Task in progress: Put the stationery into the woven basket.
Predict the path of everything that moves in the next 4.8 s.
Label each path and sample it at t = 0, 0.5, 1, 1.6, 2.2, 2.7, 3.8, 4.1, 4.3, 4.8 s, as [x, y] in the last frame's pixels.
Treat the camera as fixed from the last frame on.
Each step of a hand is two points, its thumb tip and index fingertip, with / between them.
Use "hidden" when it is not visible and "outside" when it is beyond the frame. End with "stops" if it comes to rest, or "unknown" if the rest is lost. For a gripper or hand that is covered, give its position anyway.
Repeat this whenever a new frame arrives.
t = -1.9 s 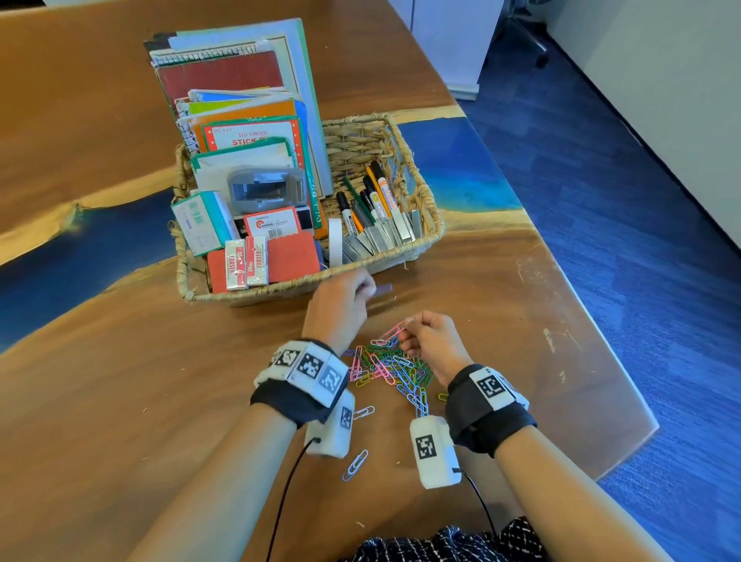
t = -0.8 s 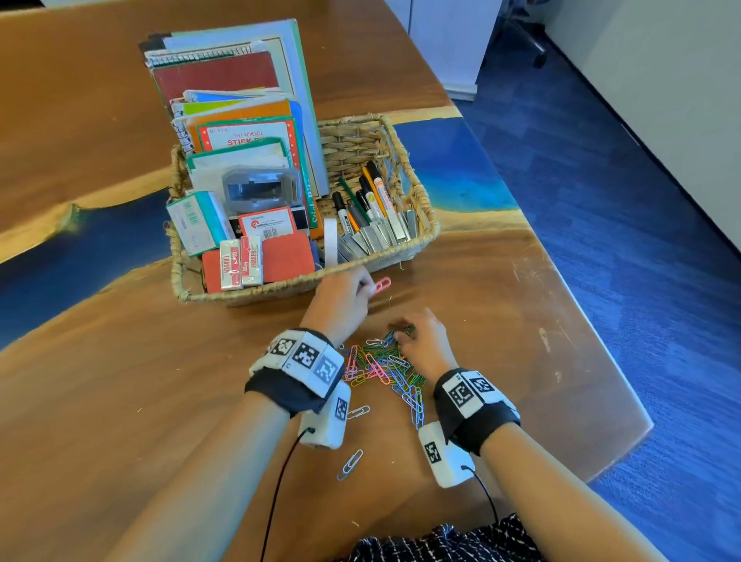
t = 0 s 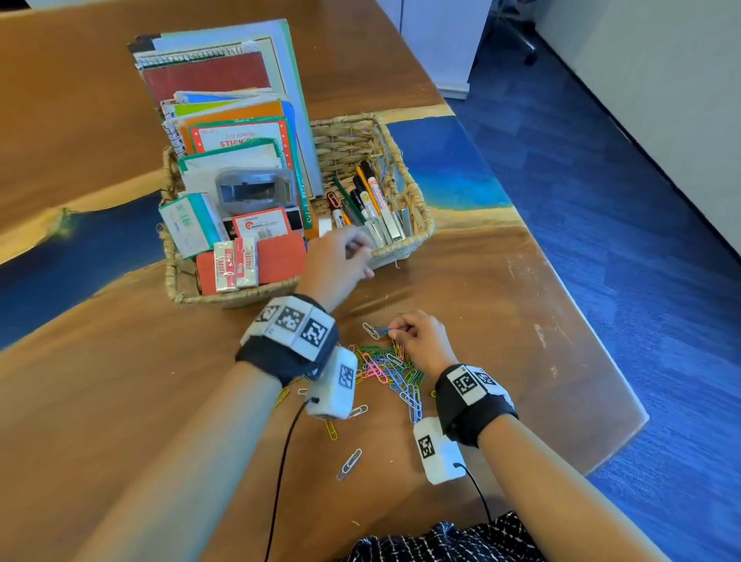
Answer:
blue paper clip: hidden hidden [393, 319] [388, 321] [384, 285] hidden hidden hidden hidden hidden
left hand: [364, 244]/[372, 246] [374, 330]/[379, 335] [368, 235]/[372, 244] [389, 262]/[393, 267] [377, 279]/[374, 292] [312, 177]/[319, 188] [359, 323]/[358, 323] [346, 213]/[350, 215] [327, 187]/[329, 191] [359, 277]/[361, 288]
right hand: [391, 329]/[388, 329] [395, 324]/[390, 327] [398, 322]/[395, 323] [394, 322]/[395, 326] [391, 327]/[387, 328] [367, 338]/[370, 331] [370, 335]/[371, 332] [360, 365]/[366, 352] [363, 367]/[365, 362] [367, 373]/[368, 361]

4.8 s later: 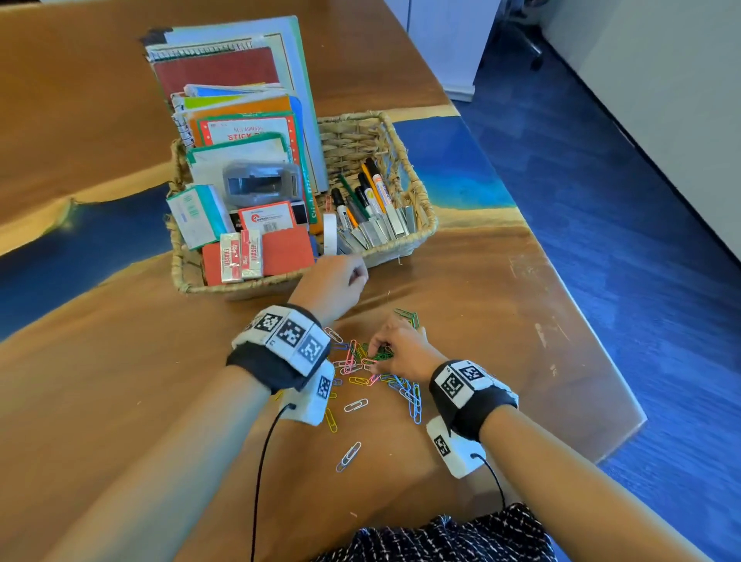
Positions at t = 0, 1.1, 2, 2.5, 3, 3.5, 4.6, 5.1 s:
pink paper clip: [368, 363] [367, 234] hidden hidden hidden hidden hidden hidden
green paper clip: hidden [370, 345] [378, 333] [370, 308] hidden hidden hidden hidden
green paper clip: hidden hidden hidden hidden hidden hidden [391, 345] [379, 318]
left hand: [363, 271]/[365, 282] [355, 235]/[360, 248] [372, 330]/[374, 330] [360, 297]/[363, 312] [333, 177]/[339, 184] [379, 317]/[378, 325] [385, 264]/[381, 276] [373, 317]/[372, 325]
right hand: [368, 367]/[370, 355] [377, 342]/[377, 339] [377, 335]/[381, 343] [388, 331]/[386, 342] [386, 332]/[384, 339] [388, 326]/[382, 331] [392, 332]/[387, 334] [386, 321]/[381, 319]

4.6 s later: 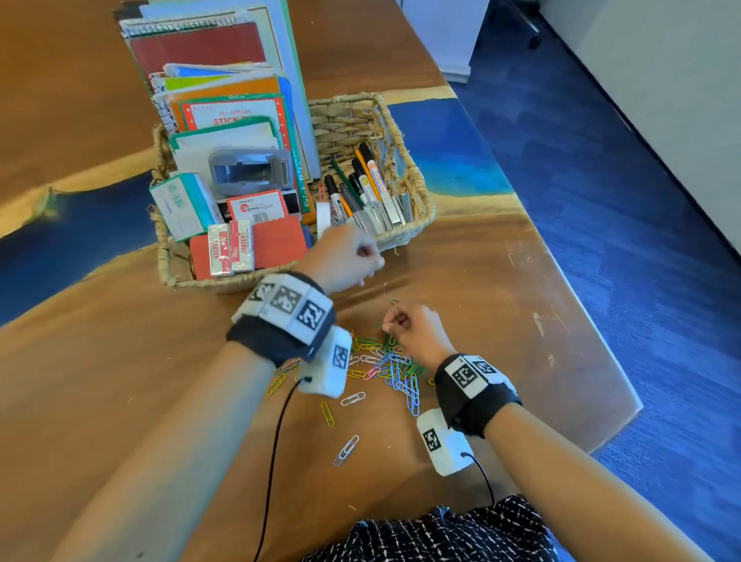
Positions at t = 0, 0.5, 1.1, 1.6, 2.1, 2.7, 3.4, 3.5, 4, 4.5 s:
green paper clip: [388, 337] [375, 310] hidden hidden hidden hidden hidden hidden hidden hidden
yellow paper clip: hidden hidden [362, 343] [372, 333] [369, 325] hidden hidden hidden hidden hidden
green paper clip: hidden hidden hidden hidden hidden hidden [371, 321] [370, 306] hidden hidden
left hand: [381, 255]/[377, 268] [369, 309]/[368, 317] [320, 148]/[323, 162] [368, 294]/[375, 301] [361, 321]/[361, 333] [345, 169]/[337, 147] [363, 321]/[361, 319] [362, 300]/[362, 307] [329, 158]/[335, 162] [373, 272]/[376, 279]
right hand: [388, 324]/[383, 326] [383, 313]/[378, 311] [366, 345]/[368, 339] [379, 333]/[374, 329] [373, 327]/[375, 324] [373, 327]/[377, 327] [381, 320]/[378, 318] [377, 323]/[378, 321] [347, 346]/[343, 323] [358, 340]/[355, 327]

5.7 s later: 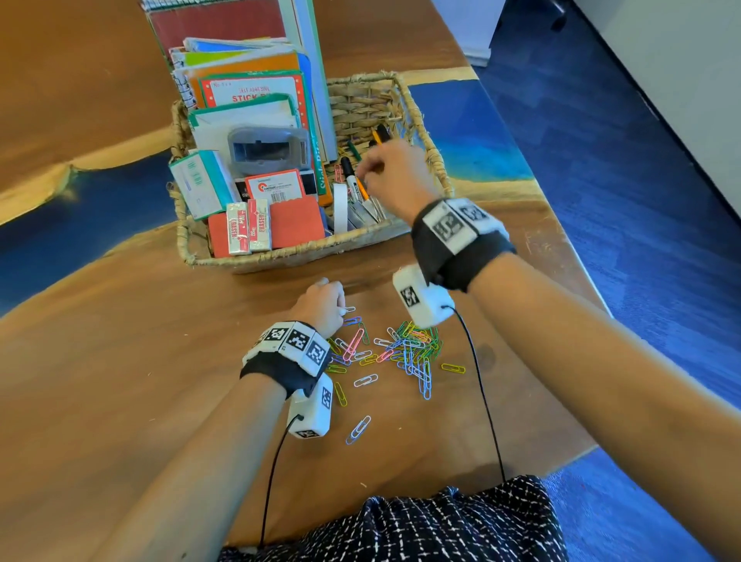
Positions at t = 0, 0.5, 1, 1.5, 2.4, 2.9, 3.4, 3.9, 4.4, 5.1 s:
white paper clip: [348, 309] [352, 290] [362, 253] hidden hidden hidden hidden hidden hidden hidden
blue paper clip: [352, 321] [352, 321] [352, 321] [351, 321] [358, 231] hidden hidden hidden hidden hidden
pink paper clip: [355, 341] [355, 341] [355, 341] [355, 341] [355, 341] [353, 324] [355, 289] [340, 154] hidden hidden
white paper clip: hidden hidden hidden hidden hidden hidden [343, 331] [345, 330] [349, 290] [353, 164]
left hand: [340, 309]/[342, 309] [346, 291]/[346, 295] [353, 290]/[354, 284] [342, 316]/[340, 319] [365, 325]/[350, 315] [353, 322]/[348, 326] [351, 294]/[354, 294] [345, 329]/[342, 321] [341, 293]/[342, 292] [356, 337]/[341, 325]
right hand: [372, 166]/[356, 173] [364, 232]/[357, 236] [372, 247]/[371, 254] [347, 173]/[343, 159] [366, 226]/[367, 240] [352, 170]/[351, 181] [366, 285]/[362, 291] [368, 145]/[371, 166] [362, 252]/[357, 253] [370, 149]/[365, 166]

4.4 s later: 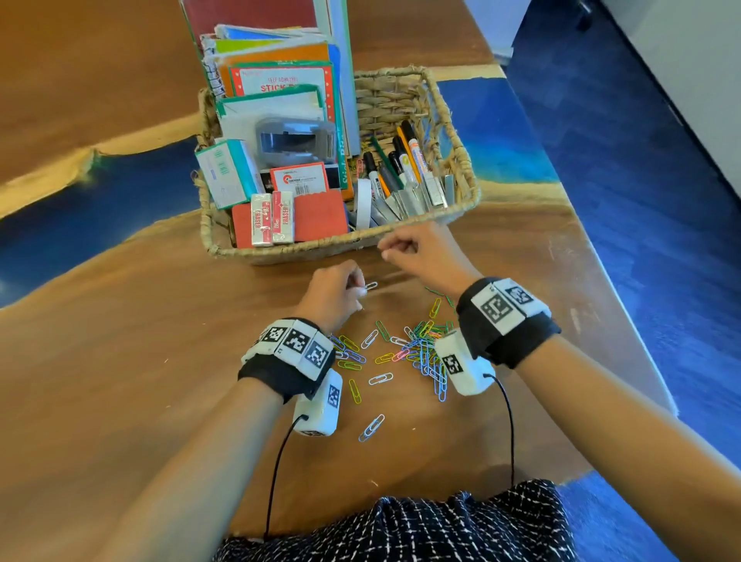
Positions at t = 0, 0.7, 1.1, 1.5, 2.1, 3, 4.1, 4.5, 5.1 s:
white paper clip: [369, 286] [382, 159] hidden hidden hidden hidden hidden hidden hidden
white paper clip: [369, 338] [371, 337] [368, 320] [363, 313] [355, 318] hidden hidden hidden hidden
yellow paper clip: [350, 343] [350, 343] [350, 343] [350, 343] [350, 343] [350, 343] [350, 343] [350, 343] [366, 313]
pink paper clip: hidden hidden hidden hidden hidden hidden hidden [322, 334] [335, 323]
left hand: [360, 289]/[361, 288] [373, 334]/[358, 321] [361, 314]/[358, 314] [354, 314]/[352, 300] [347, 316]/[345, 310] [382, 330]/[387, 310] [361, 311]/[349, 292] [322, 341]/[317, 325] [329, 325]/[331, 322]
right hand: [385, 249]/[379, 249] [399, 144]/[392, 162] [384, 168]/[375, 175] [382, 304]/[375, 297] [364, 314]/[362, 310] [381, 138]/[374, 140] [389, 230]/[382, 243] [363, 145]/[357, 135] [362, 342]/[362, 334]

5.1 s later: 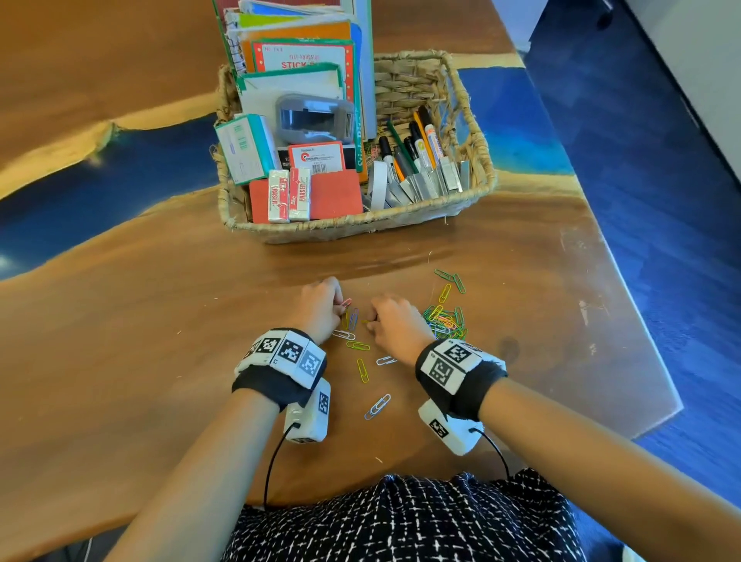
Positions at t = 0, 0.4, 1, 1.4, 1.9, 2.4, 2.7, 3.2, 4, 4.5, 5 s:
yellow paper clip: [377, 295] [390, 272] hidden hidden hidden hidden hidden hidden hidden hidden hidden
pink paper clip: [345, 304] [368, 297] [367, 266] [388, 278] [389, 216] hidden hidden hidden hidden hidden hidden
green paper clip: hidden hidden hidden hidden [380, 288] [374, 273] [385, 268] [391, 126] hidden hidden hidden
yellow paper clip: hidden hidden [349, 319] [349, 319] [349, 319] [349, 319] [349, 319] [349, 319] [383, 285] [389, 282] [379, 260]
blue paper clip: [353, 317] [353, 317] [353, 317] [353, 317] [353, 317] [353, 317] [353, 317] [353, 317] [375, 298] [390, 285] [392, 290]
left hand: [338, 305]/[341, 302] [357, 293]/[363, 299] [355, 269]/[364, 265] [374, 279]/[382, 275] [363, 277]/[376, 273] [362, 271]/[366, 270] [374, 269]/[379, 267] [363, 301]/[341, 293] [373, 296]/[379, 290] [392, 285]/[390, 283] [367, 267]/[371, 263]
right hand: [371, 323]/[371, 316] [404, 275]/[394, 281] [388, 210]/[385, 214] [394, 268]/[391, 274] [402, 208]/[397, 211] [396, 155]/[387, 162] [392, 266]/[386, 266] [407, 119]/[393, 133] [397, 280]/[390, 279] [393, 281]/[390, 283] [407, 288]/[403, 295]

